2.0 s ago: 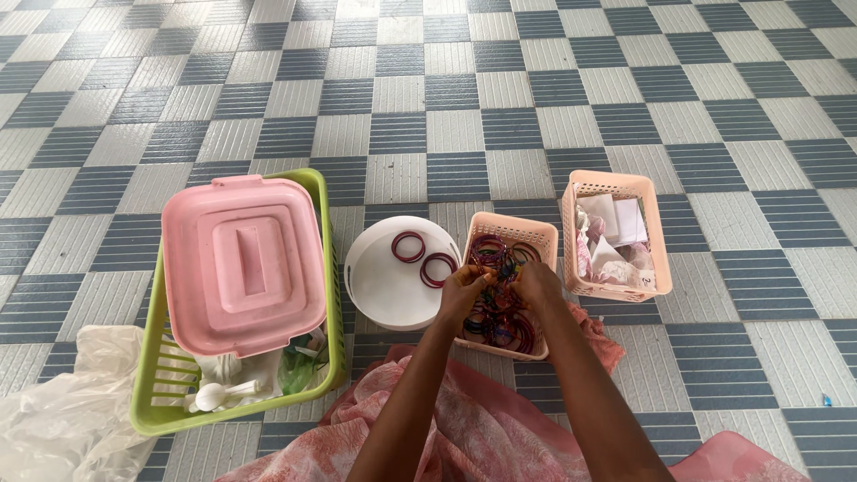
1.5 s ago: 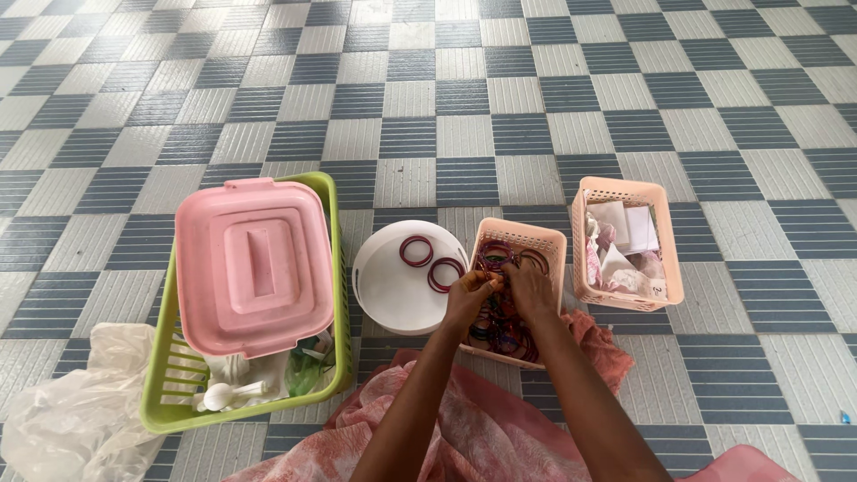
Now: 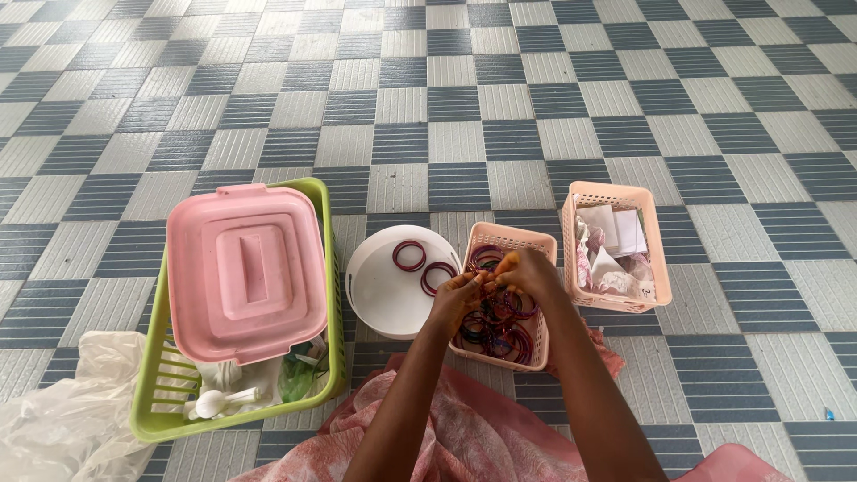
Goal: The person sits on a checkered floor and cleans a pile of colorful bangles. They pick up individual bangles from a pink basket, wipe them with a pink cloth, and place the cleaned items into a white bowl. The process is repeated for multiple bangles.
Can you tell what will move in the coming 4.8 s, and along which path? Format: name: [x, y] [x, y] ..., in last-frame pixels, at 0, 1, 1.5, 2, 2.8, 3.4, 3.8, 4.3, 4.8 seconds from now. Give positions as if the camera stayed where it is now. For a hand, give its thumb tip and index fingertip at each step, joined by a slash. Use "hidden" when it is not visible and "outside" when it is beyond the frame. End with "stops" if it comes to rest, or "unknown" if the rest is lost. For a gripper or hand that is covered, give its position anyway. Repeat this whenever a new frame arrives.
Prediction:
right hand: [499, 280]/[499, 277] [500, 273]/[500, 270] [489, 284]/[489, 282] [496, 283]/[497, 278] [506, 297]/[496, 285] [497, 271]/[498, 268] [490, 289]/[488, 280] [505, 282]/[501, 273] [503, 280]/[495, 271]

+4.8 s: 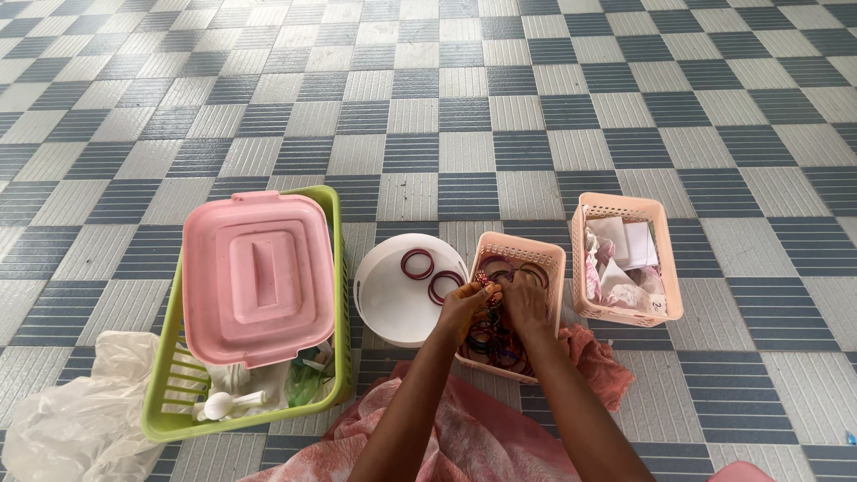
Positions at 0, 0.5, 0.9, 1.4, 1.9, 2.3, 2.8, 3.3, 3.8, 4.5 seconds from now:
right hand: [509, 289]/[500, 279] [509, 276]/[512, 273] [494, 293]/[495, 289] [534, 279]/[532, 275] [525, 293]/[516, 286] [520, 298]/[521, 290] [530, 289]/[519, 284] [511, 290]/[519, 284] [508, 299]/[522, 290] [515, 284]/[524, 282]

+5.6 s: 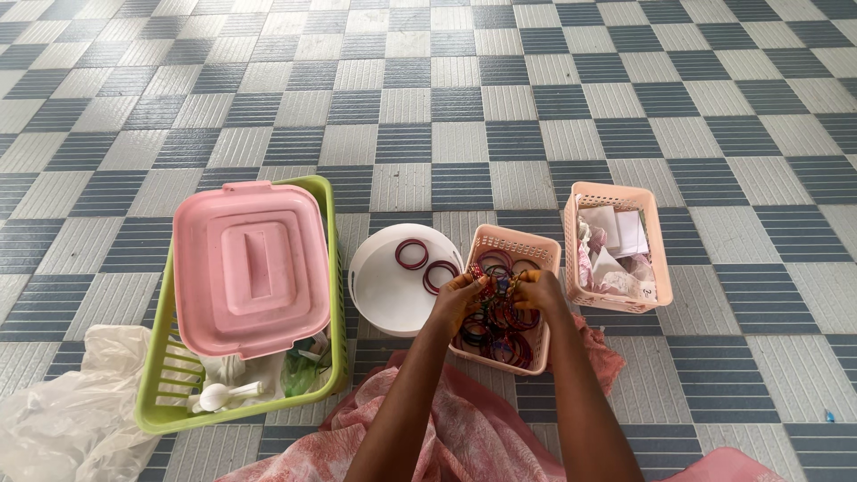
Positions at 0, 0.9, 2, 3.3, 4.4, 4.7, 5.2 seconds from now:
left hand: [483, 279]/[485, 281] [480, 278]/[484, 281] [486, 282]/[492, 282] [489, 273]/[496, 274] [477, 267]/[492, 271] [480, 270]/[489, 271] [475, 262]/[493, 263]
right hand: [518, 284]/[516, 282] [484, 310]/[483, 266] [486, 317]/[477, 273] [485, 312]/[476, 267] [487, 305]/[482, 262] [485, 308]/[476, 258] [482, 306]/[476, 260]

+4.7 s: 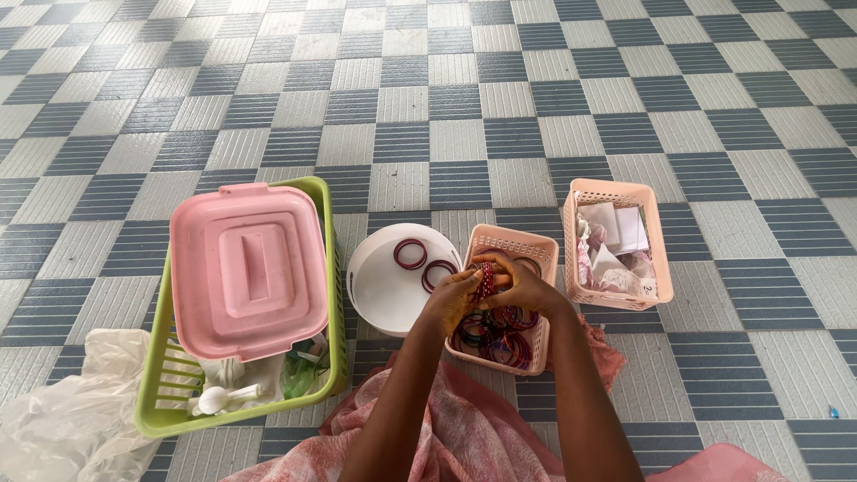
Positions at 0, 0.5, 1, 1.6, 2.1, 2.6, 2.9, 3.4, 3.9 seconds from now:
bunch of red patterned bangles: [486, 280] [484, 277] [484, 276] [488, 272] [487, 273] [478, 271] [467, 279] [435, 273] [415, 293]
left hand: [477, 272]/[487, 273] [472, 264]/[491, 265] [486, 270]/[494, 271] [486, 264]/[494, 270] [480, 265]/[488, 264] [478, 267]/[474, 270] [457, 280]/[450, 270] [420, 268]/[419, 269] [399, 291]/[401, 288]
right hand: [483, 310]/[474, 260] [479, 308]/[473, 262] [481, 306]/[472, 257] [483, 301]/[481, 254] [504, 264]/[498, 259] [486, 268]/[489, 264] [477, 273]/[484, 264] [445, 266]/[451, 263] [420, 290]/[426, 282]

